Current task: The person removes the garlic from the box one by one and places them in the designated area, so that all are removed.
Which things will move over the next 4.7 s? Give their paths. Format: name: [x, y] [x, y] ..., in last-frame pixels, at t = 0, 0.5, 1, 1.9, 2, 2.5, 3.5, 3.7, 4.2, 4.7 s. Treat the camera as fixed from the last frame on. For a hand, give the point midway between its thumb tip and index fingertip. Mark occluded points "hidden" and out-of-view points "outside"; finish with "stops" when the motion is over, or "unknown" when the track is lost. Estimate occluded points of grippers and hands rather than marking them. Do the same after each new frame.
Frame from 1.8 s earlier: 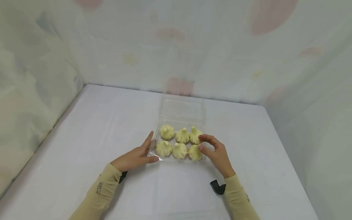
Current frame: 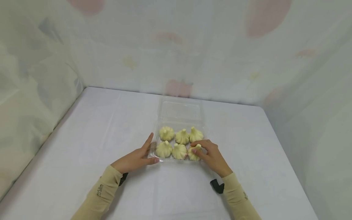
garlic bulb: [194, 153] [195, 152] [209, 143] [231, 136] [231, 136] [230, 139] [228, 143] stops
right hand: [188, 149] [190, 146] [206, 137] [230, 129] [230, 129] [229, 133] [227, 137] stops

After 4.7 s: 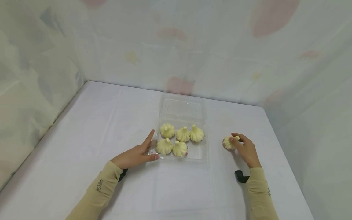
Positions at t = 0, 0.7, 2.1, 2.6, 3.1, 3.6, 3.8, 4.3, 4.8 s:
right hand: [229, 136] [230, 132] [206, 124] [193, 129] [183, 133] [174, 143] [172, 144] stops

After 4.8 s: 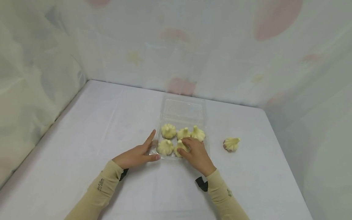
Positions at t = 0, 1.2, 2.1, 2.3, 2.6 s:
garlic bulb: [180, 149] [182, 149] [188, 143] [189, 143] [192, 140]
right hand: [174, 146] [177, 146] [184, 138] [186, 137] [189, 135]

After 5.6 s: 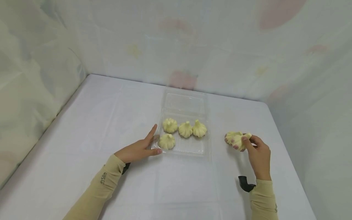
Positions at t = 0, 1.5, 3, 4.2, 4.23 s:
garlic bulb: [239, 142] [236, 151] stops
right hand: [241, 137] [236, 146] [235, 145] [239, 134] [239, 134]

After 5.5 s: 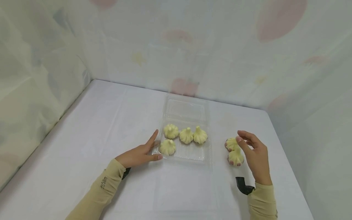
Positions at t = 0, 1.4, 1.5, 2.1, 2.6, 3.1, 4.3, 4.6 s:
right hand: [235, 135] [202, 132] [200, 132] [191, 134] [186, 135] [177, 138] [163, 146] [163, 146]

